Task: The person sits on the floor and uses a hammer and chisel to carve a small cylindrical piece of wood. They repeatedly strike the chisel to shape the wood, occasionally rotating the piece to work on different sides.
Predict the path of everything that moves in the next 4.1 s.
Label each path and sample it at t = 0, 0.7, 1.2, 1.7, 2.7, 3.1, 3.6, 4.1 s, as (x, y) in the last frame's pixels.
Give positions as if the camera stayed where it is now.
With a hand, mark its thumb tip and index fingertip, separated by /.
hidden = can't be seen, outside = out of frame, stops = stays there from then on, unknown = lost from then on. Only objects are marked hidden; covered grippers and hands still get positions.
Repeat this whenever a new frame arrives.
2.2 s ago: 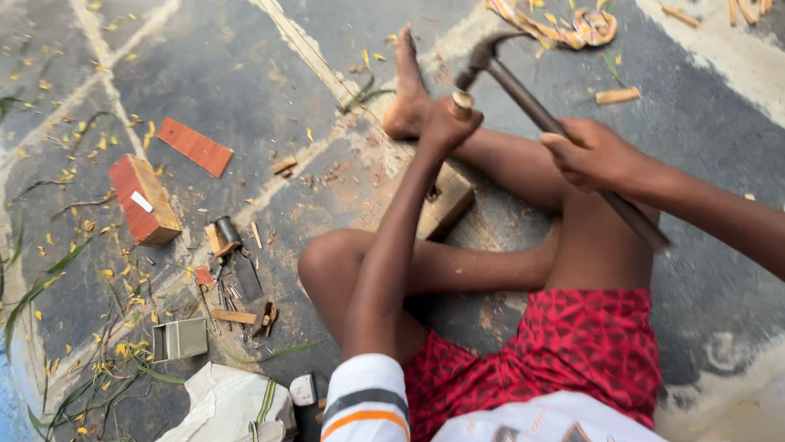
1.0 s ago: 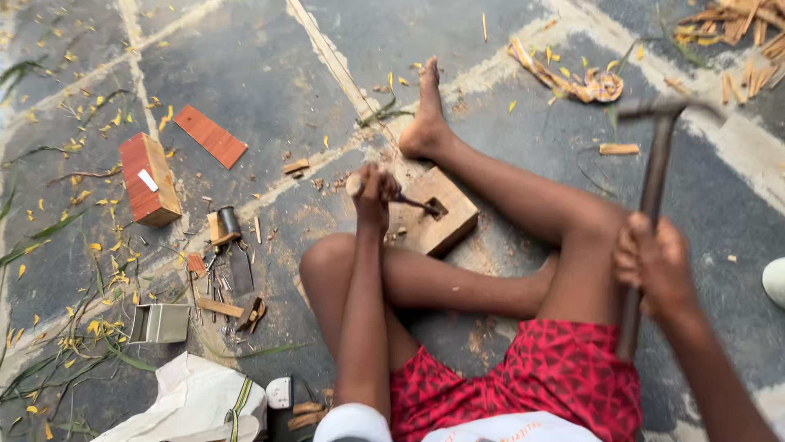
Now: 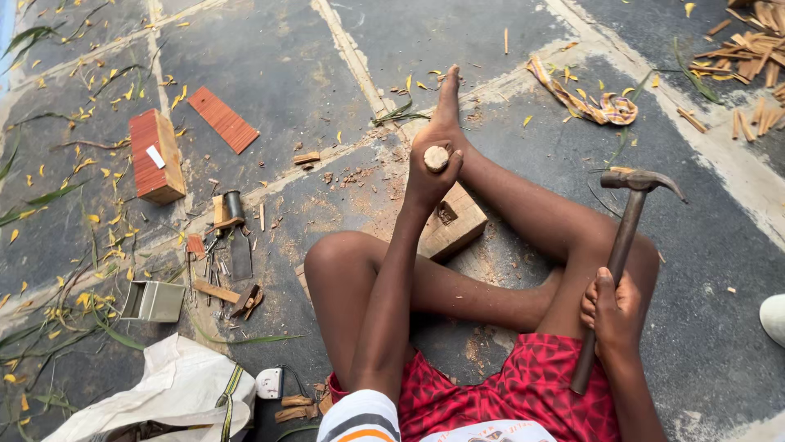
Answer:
claw hammer: (617, 255) (610, 254) (539, 229) (691, 199) (555, 288) (559, 309) (569, 263) (563, 202)
wooden-handled chisel: (438, 174) (441, 175) (446, 182) (443, 184) (422, 173) (425, 182) (441, 182) (451, 180)
left hand: (461, 153)/(446, 166) (463, 151)/(459, 159) (469, 167)/(464, 178) (463, 171)/(451, 179) (424, 140)/(427, 151) (444, 159)/(435, 175) (461, 160)/(452, 176) (475, 165)/(467, 175)
right hand: (602, 269)/(599, 281) (596, 268)/(594, 281) (544, 261)/(528, 270) (646, 224)/(620, 235) (555, 302)/(542, 316) (557, 315)/(544, 329) (571, 291)/(558, 305) (566, 227)/(558, 241)

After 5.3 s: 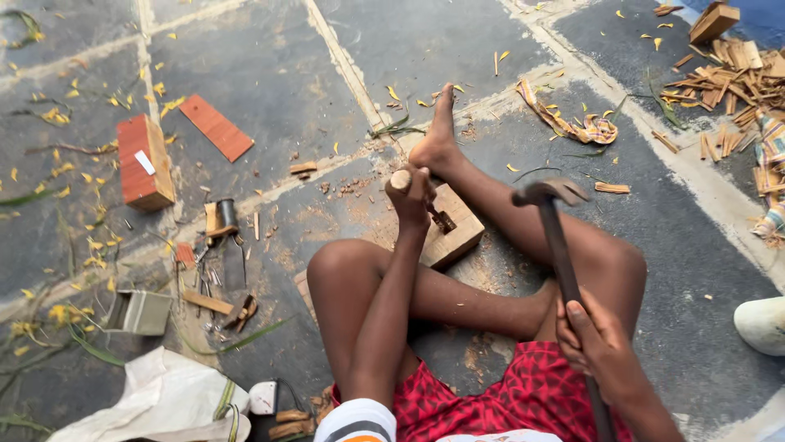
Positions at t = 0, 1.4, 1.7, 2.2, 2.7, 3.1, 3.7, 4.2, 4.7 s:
claw hammer: (568, 285) (550, 332) (554, 330) (544, 307) (559, 333) (547, 327) (551, 318) (551, 313) (546, 328)
wooden-handled chisel: (416, 198) (438, 189) (454, 194) (436, 185) (461, 192) (441, 193) (442, 198) (415, 192) (418, 178)
left hand: (425, 171)/(425, 183) (453, 183)/(456, 166) (468, 193)/(467, 182) (445, 166)/(444, 161) (480, 190)/(479, 186) (456, 185)/(452, 185) (450, 172)/(443, 169) (413, 158)/(411, 163) (419, 153)/(413, 149)
right hand: (571, 305)/(560, 316) (540, 347)/(538, 351) (541, 348)/(543, 350) (527, 320)/(534, 324) (542, 354)/(548, 354) (533, 344)/(538, 343) (536, 340)/(541, 336) (535, 325)/(540, 330) (531, 336)/(537, 336)

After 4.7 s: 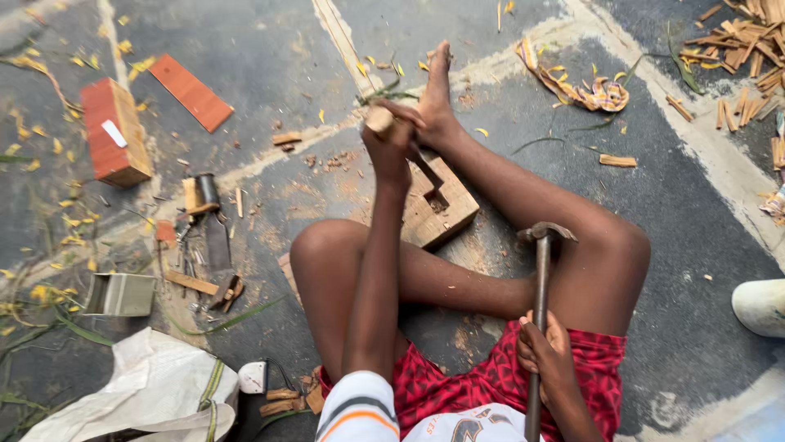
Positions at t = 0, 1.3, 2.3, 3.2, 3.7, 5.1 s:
claw hammer: (540, 313) (567, 284) (534, 280) (542, 296) (531, 286) (551, 248)
wooden-handled chisel: (407, 150) (575, 325) (550, 313) (558, 324) (551, 310) (578, 339)
wooden block with a square hole: (415, 219) (394, 216) (341, 163) (390, 222) (390, 226) (406, 220)
left hand: (410, 121)/(402, 116) (411, 248)/(387, 179) (355, 165)/(340, 122) (410, 238)/(418, 212) (423, 201)/(391, 174) (582, 379)/(609, 320)
right hand: (523, 322)/(529, 321) (546, 296)/(551, 282) (519, 290)/(521, 280) (532, 301)/(531, 293) (523, 290)/(521, 282) (521, 267)/(531, 244)

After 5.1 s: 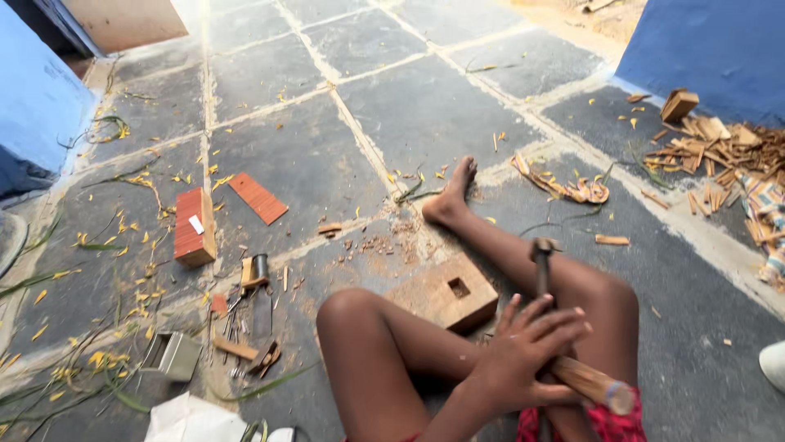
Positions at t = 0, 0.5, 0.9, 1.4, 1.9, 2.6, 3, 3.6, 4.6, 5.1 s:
claw hammer: (542, 301) (495, 314) (508, 212) (501, 259) (525, 267) (575, 243) (542, 292) (606, 254) (604, 260) (604, 263)
wooden-handled chisel: (570, 372) (410, 215) (426, 237) (432, 235) (458, 242) (458, 249) (458, 240) (468, 235) (472, 221) (473, 234)
left hand: (572, 397)/(580, 332) (427, 201)/(424, 196) (441, 218)/(437, 217) (453, 221)/(450, 222) (482, 241)/(465, 247) (477, 256)/(490, 233) (473, 247)/(485, 242) (478, 247)/(492, 243) (479, 248)/(484, 247) (483, 250)/(485, 242)
right hand: (517, 317)/(525, 299) (478, 319)/(484, 306) (489, 265)/(490, 250) (506, 300)/(498, 317) (532, 317)/(521, 333) (575, 315)/(570, 340) (566, 348)/(569, 372) (607, 335)/(602, 352) (579, 364)/(578, 380) (630, 334)/(629, 368)

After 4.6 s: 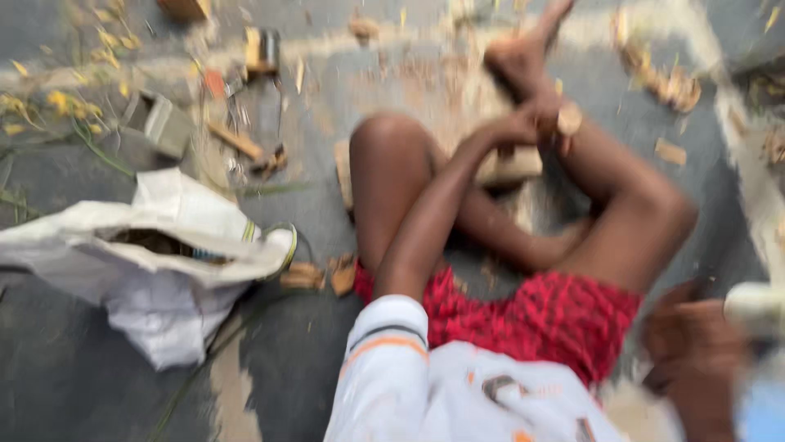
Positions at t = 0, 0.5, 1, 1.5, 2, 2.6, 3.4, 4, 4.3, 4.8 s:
claw hammer: (714, 222) (712, 226) (611, 265) (588, 259) (586, 257) (583, 250) (586, 254) (584, 258) (584, 251) (577, 251)
wooden-handled chisel: (549, 126) (541, 141) (540, 155) (536, 149) (564, 190) (528, 182) (510, 220) (503, 132) (513, 160) (513, 111)
left hand: (542, 160)/(550, 161) (544, 164)/(551, 155) (549, 168)/(556, 160) (572, 133)/(573, 120) (590, 171)/(602, 164) (572, 212)/(582, 206) (553, 251)/(548, 257) (528, 111)/(531, 111) (532, 147)/(539, 150) (535, 97)/(542, 96)
right hand: (618, 310)/(605, 322) (704, 304)/(681, 331) (596, 319)/(577, 332) (560, 299)/(547, 305) (577, 144)/(576, 142) (565, 279)/(557, 289) (570, 282)/(557, 297) stops

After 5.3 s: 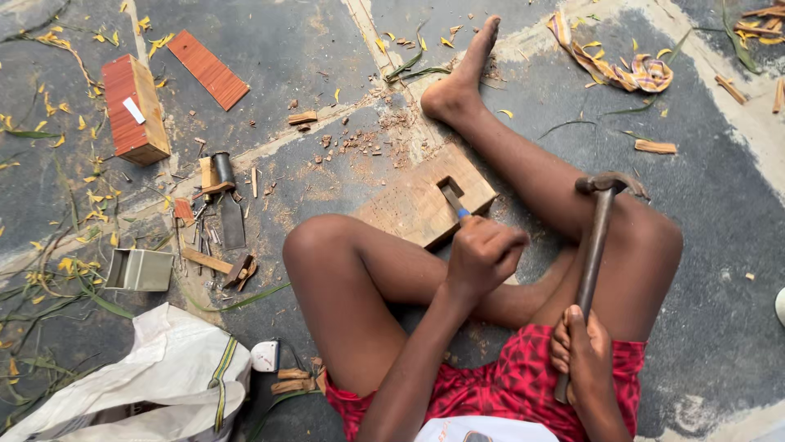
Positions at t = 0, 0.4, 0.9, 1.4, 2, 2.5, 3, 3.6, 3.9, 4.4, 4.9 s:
claw hammer: (589, 270) (578, 251) (572, 259) (589, 268) (588, 271) (589, 269) (590, 269) (595, 263) (593, 261) (593, 259) (634, 244)
wooden-handled chisel: (467, 220) (468, 225) (443, 167) (499, 191) (439, 175) (452, 187) (447, 163) (495, 140) (497, 140) (502, 143) (478, 157)
left hand: (520, 242)/(521, 241) (518, 255)/(519, 253) (460, 149)/(472, 143) (544, 179)/(547, 156) (447, 149)/(458, 153) (454, 153)/(464, 150) (450, 114)/(430, 90) (532, 129)/(526, 119) (534, 134)/(526, 124) (535, 140)/(532, 127) (511, 135)/(499, 147)
right hand: (574, 310)/(567, 327) (557, 296)/(553, 312) (567, 296)/(560, 314) (583, 306)/(574, 322) (580, 306)/(572, 321) (582, 306)/(575, 322) (583, 304)/(576, 321) (585, 299)/(577, 314) (585, 299)/(577, 314) (584, 294)/(576, 312) (622, 305)/(621, 317)

